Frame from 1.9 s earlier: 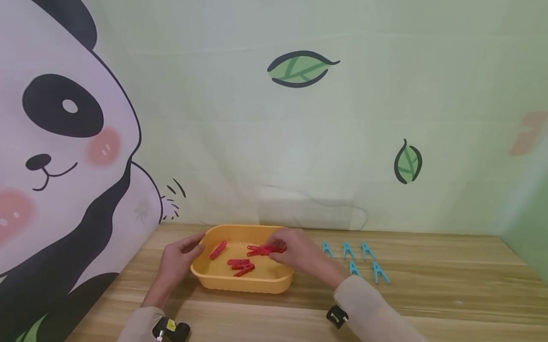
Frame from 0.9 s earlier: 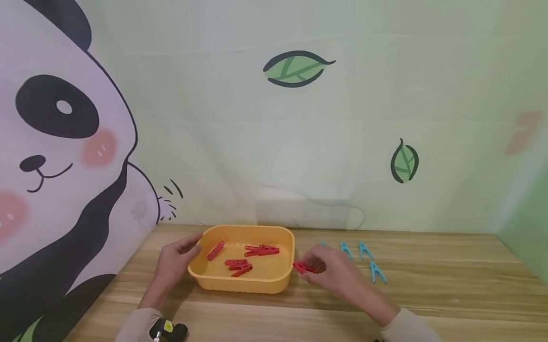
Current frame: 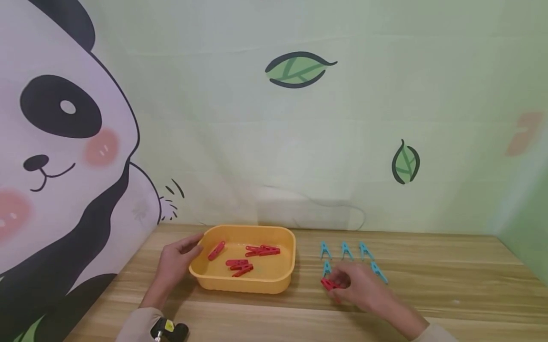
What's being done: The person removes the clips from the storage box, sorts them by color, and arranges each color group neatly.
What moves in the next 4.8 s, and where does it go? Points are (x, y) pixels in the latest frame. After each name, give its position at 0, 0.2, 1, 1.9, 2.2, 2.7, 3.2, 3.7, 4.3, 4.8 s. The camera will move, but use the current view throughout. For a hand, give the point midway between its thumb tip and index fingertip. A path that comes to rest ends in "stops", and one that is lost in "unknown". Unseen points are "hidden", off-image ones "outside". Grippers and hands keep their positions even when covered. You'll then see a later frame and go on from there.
red clothespin: (332, 285) (333, 287) (334, 297) (334, 298) (334, 298) (334, 298) (333, 299) (332, 298) (332, 298) hidden
right hand: (321, 281) (323, 283) (326, 287) (324, 287) (324, 286) (323, 284) (324, 280) (309, 259) (275, 246) (256, 246)

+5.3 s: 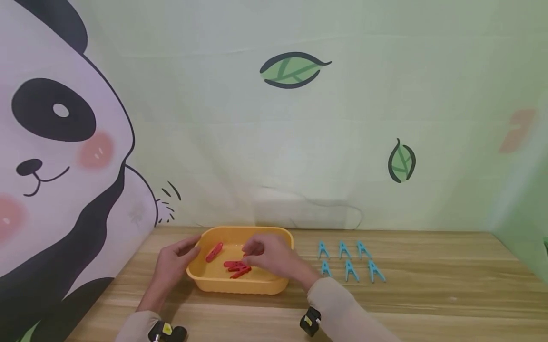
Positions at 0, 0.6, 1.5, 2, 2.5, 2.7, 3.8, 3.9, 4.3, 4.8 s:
red clothespin: (241, 272) (241, 272) (241, 274) (240, 274) (242, 264) (246, 259) (285, 268) (293, 270) (309, 274) (334, 278)
right hand: (242, 251) (239, 255) (241, 263) (241, 263) (243, 259) (246, 255) (282, 262) (289, 263) (304, 268) (325, 272)

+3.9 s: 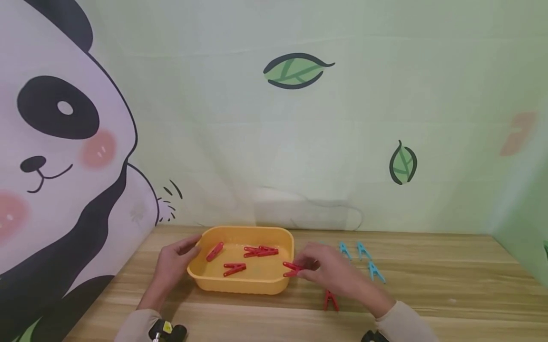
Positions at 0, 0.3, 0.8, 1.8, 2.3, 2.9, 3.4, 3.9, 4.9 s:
red clothespin: (294, 270) (309, 274) (334, 279) (353, 298) (353, 300) (355, 303) (358, 302) stops
right hand: (290, 263) (305, 268) (326, 273) (345, 289) (347, 284) stops

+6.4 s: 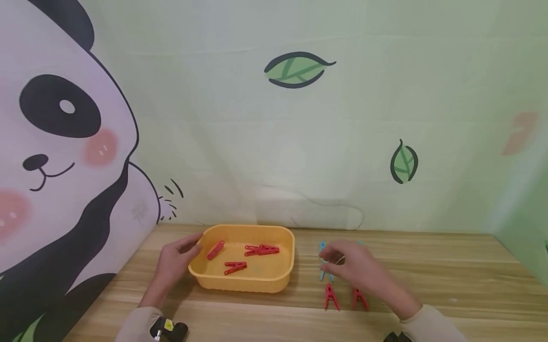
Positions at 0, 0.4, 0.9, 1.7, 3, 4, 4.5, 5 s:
red clothespin: (235, 267) (235, 267) (235, 267) (235, 267) (234, 267) (233, 256) (237, 251) (251, 256)
right hand: (313, 257) (286, 250) (264, 250) (244, 250) (235, 255) (235, 251) (240, 246) (254, 252)

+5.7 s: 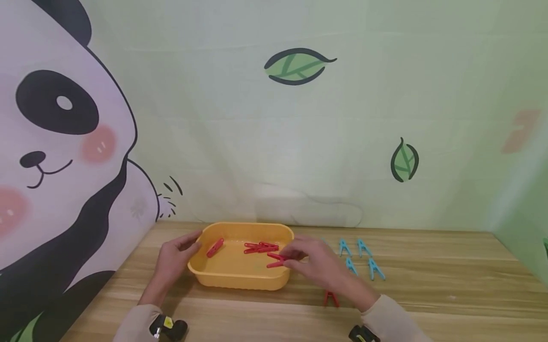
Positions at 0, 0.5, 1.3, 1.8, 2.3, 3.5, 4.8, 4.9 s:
red clothespin: (278, 260) (303, 262) (346, 270) (365, 274) (377, 289) (380, 297) (384, 295) (384, 295)
right hand: (278, 255) (300, 257) (340, 264) (358, 268) (369, 281) (372, 280) (310, 248) (299, 243)

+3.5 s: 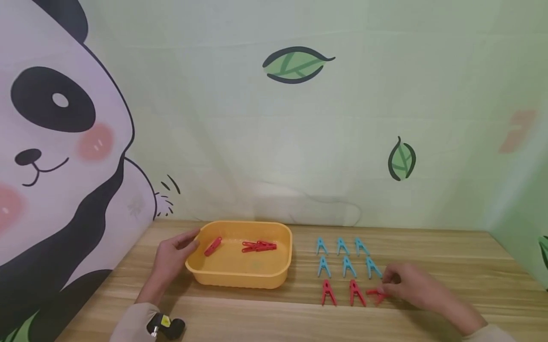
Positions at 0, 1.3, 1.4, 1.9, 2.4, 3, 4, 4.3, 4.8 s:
red clothespin: (252, 247) (252, 247) (252, 247) (252, 247) (252, 247) (251, 248) (263, 250) (276, 256) (302, 272)
right hand: (369, 278) (308, 246) (297, 242) (261, 237) (250, 238) (250, 241) (262, 243) (275, 249) (298, 262)

